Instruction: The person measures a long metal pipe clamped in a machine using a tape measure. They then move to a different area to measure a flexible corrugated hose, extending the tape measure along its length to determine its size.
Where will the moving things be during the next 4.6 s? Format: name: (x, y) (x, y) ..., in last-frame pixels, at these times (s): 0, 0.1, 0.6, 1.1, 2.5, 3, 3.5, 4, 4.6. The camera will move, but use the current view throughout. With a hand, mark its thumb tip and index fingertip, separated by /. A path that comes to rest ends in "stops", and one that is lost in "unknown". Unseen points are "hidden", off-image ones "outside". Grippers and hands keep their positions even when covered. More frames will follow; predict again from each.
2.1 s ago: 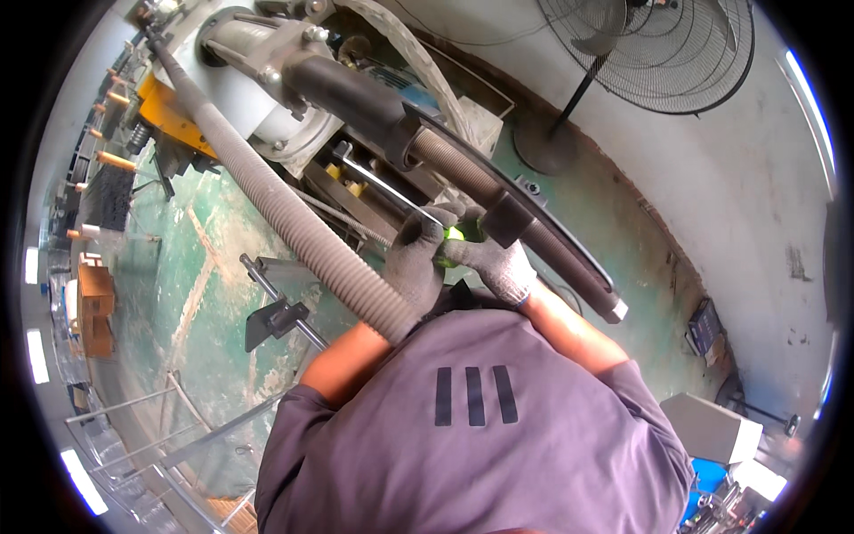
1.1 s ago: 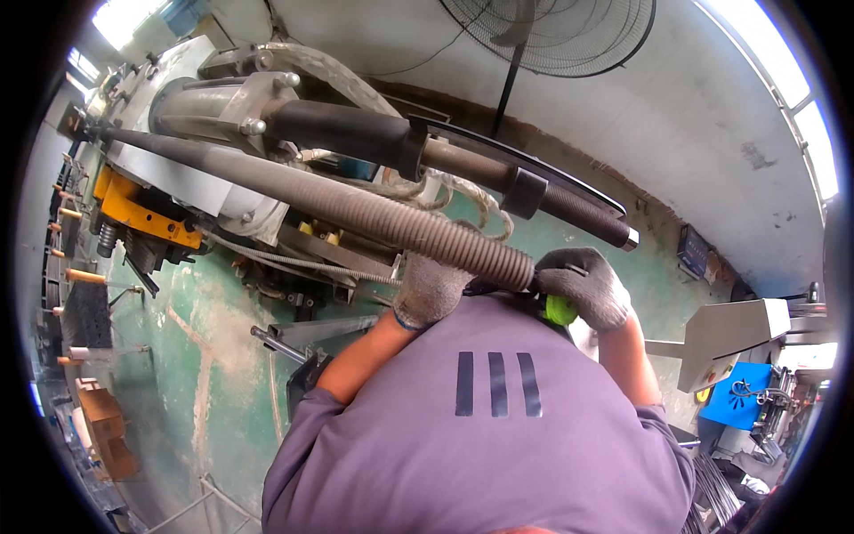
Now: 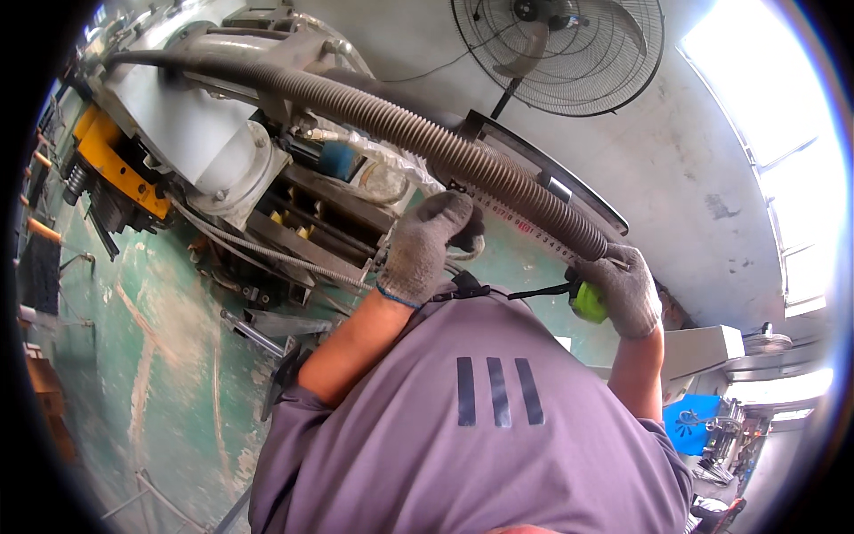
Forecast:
green tape measure: (588, 302) (591, 301) (593, 298) (592, 297) (588, 294) (553, 327) (528, 300) (526, 283) (552, 263)
metal hex key: (615, 262) hidden hidden hidden hidden (572, 304) (574, 234) (570, 175) (559, 163)
left hand: (463, 196)/(474, 215) (449, 188)/(461, 203) (451, 186)/(460, 191) (470, 201)/(482, 208) (477, 204)/(489, 217) (506, 274)/(512, 265) (507, 251)/(510, 247) (469, 228)/(485, 219) (504, 206)/(508, 177)
right hand: (580, 268)/(574, 274) (583, 263)/(578, 272) (583, 270)/(579, 274) (583, 259)/(580, 274) (580, 259)/(574, 269) (546, 297)/(542, 296) (527, 284)/(516, 272) (565, 181)/(549, 165) (571, 166)/(558, 156)

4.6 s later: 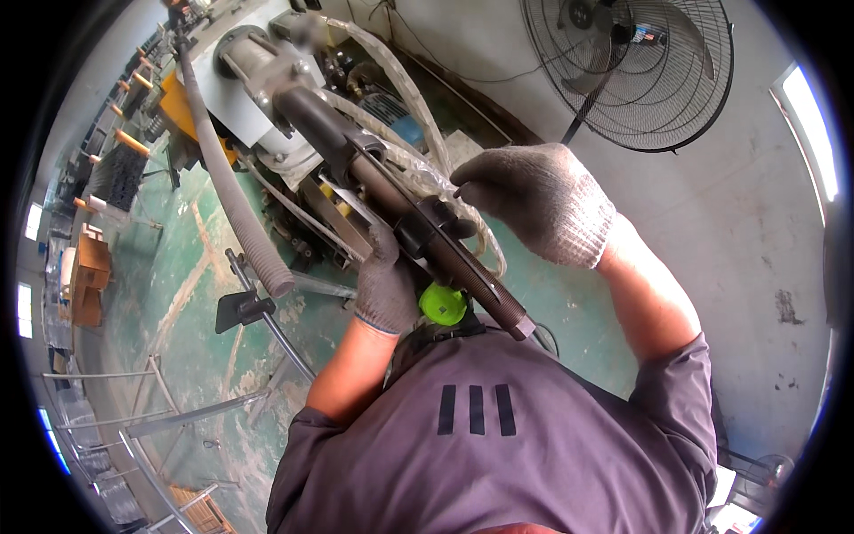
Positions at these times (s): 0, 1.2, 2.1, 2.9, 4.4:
green tape measure: (443, 303) (435, 298) (444, 297) (447, 297) (422, 317)
metal hex key: (460, 191) (434, 205) (450, 204) (441, 203) (523, 172)
left hand: (365, 228)/(443, 199) (374, 224)/(459, 210) (414, 223)/(448, 217) (409, 219)/(450, 229) (389, 242)/(425, 251)
right hand: (473, 196)/(468, 182) (469, 206)/(449, 195) (461, 159)/(491, 170) (433, 155)/(454, 152) (521, 169)/(505, 192)

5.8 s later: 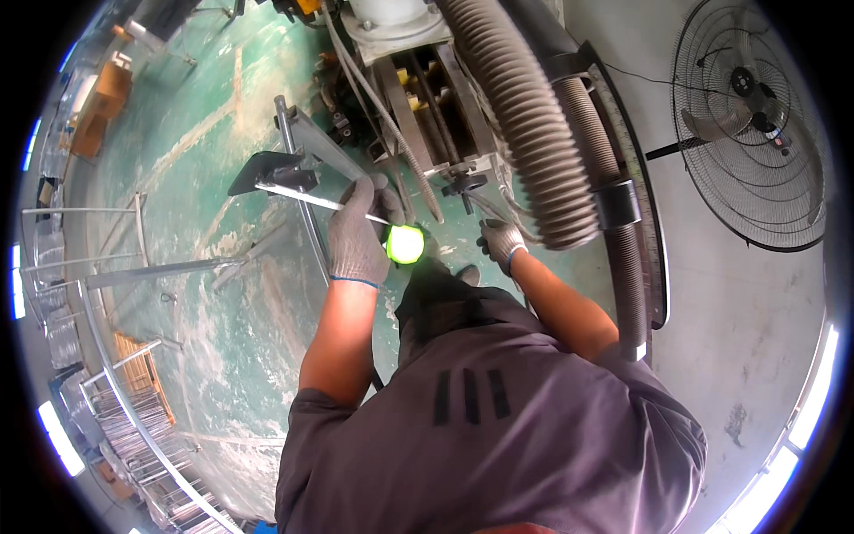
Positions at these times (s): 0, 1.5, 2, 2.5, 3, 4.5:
green tape measure: (404, 244) (402, 261) (408, 254) (509, 212) (533, 246) (563, 299)
metal hex key: (484, 223) (478, 127) hidden hidden hidden hidden
left hand: (366, 177)/(383, 183) (397, 198)/(404, 205) (390, 192)/(404, 206) (512, 164)/(516, 179) (529, 201)/(523, 205) (502, 222)/(521, 205)
right hand: (479, 223)/(476, 226) (484, 138)/(491, 138) (448, 175)/(454, 162) (490, 216)/(485, 199) (525, 228)/(537, 212) (550, 287)/(556, 279)

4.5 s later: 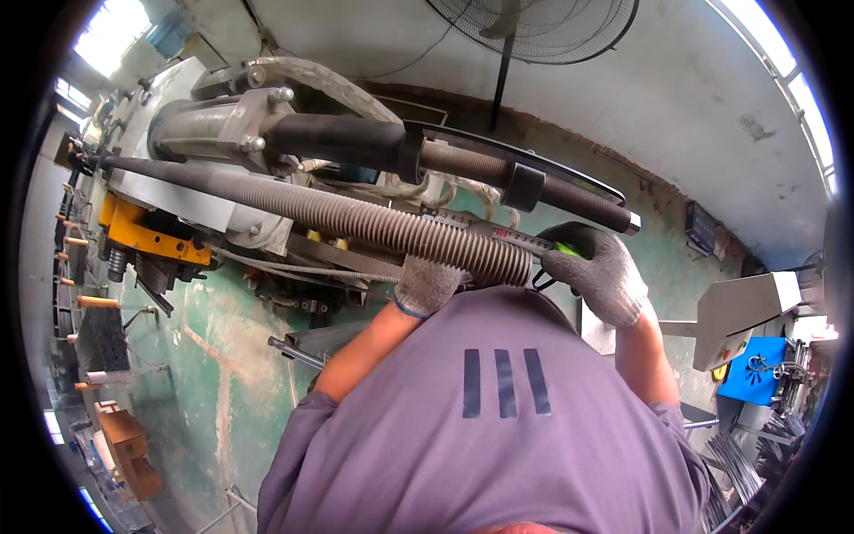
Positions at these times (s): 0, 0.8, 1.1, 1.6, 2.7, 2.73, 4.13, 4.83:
green tape measure: (566, 251) (563, 246) (556, 250) (562, 246) (591, 252) (591, 250) (581, 233) (580, 232)
left hand: (483, 256)/(480, 234) (470, 261)/(459, 253) (439, 245)/(444, 244) (457, 261)/(470, 241) (490, 212)/(503, 225) (489, 210)/(502, 225) (487, 202)/(492, 211) (482, 198)/(493, 205)
right hand: (550, 259)/(548, 247) (556, 239)/(549, 245) (551, 243)/(547, 245) (554, 240)/(555, 244) (557, 262)/(584, 233) (559, 259)/(585, 232) (565, 235)/(571, 227) (560, 234)/(572, 222)

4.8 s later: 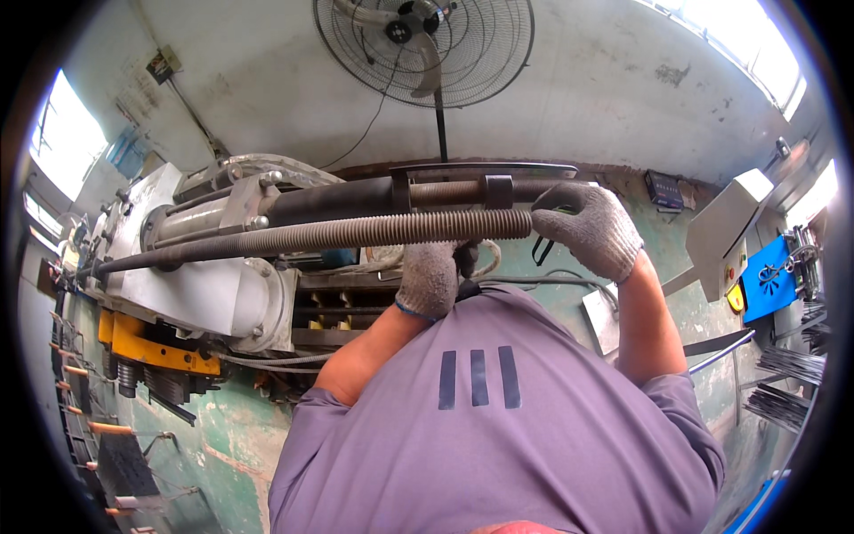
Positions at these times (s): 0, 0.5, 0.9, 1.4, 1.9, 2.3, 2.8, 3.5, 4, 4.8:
green tape measure: (554, 218) (554, 218) (537, 252) (503, 243) (486, 306) (497, 347) (558, 341) hidden hidden (496, 263)
left hand: (464, 224)/(475, 228) (460, 224)/(471, 229) (464, 253)/(470, 266) (505, 250)/(504, 248) (498, 284)/(486, 282) (458, 334)/(465, 324) (520, 350)/(521, 333) (491, 333)/(480, 342) (473, 278)/(465, 266) (444, 246)/(455, 219)
right hand: (538, 222)/(545, 213) (539, 223)/(545, 214) (522, 258)/(529, 253) (506, 251)/(502, 226) (512, 254)/(492, 238) (466, 242)/(462, 243) (417, 276)/(408, 277) (382, 285)/(382, 284) (435, 295)/(425, 295) (487, 154)/(463, 154)

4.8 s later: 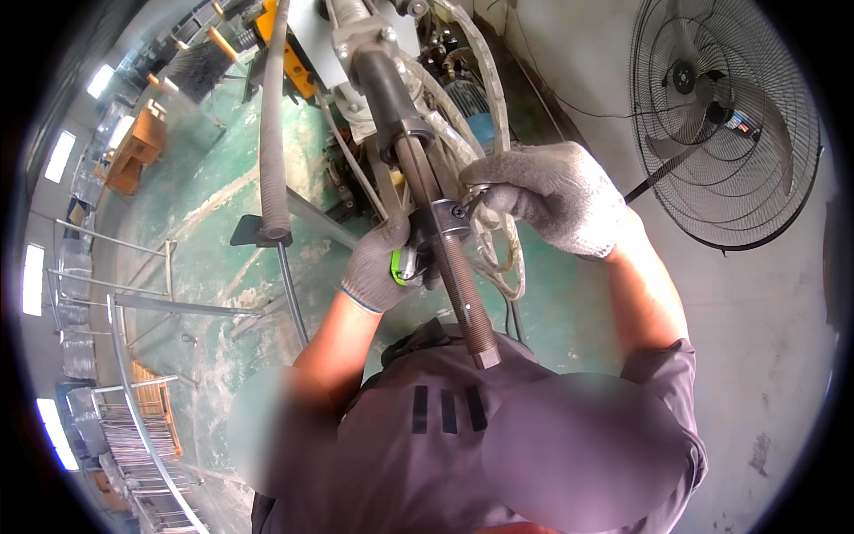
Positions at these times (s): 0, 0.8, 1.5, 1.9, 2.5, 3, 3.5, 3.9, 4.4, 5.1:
left hand: (389, 205)/(448, 210) (402, 201)/(454, 199) (402, 200)/(455, 197) (406, 202)/(452, 200) (402, 207)/(454, 195) (405, 213)/(456, 192) (407, 215)/(452, 195) (401, 212)/(452, 201) (404, 211)/(450, 198) (399, 207)/(444, 207)
right hand: (492, 203)/(478, 176) (492, 194)/(462, 186) (507, 191)/(468, 189) (488, 192)/(498, 173) (494, 203)/(512, 199) (494, 225)/(482, 205) (505, 194)/(498, 171) (481, 210)/(472, 198) (484, 213)/(480, 198) (495, 193)/(497, 174)

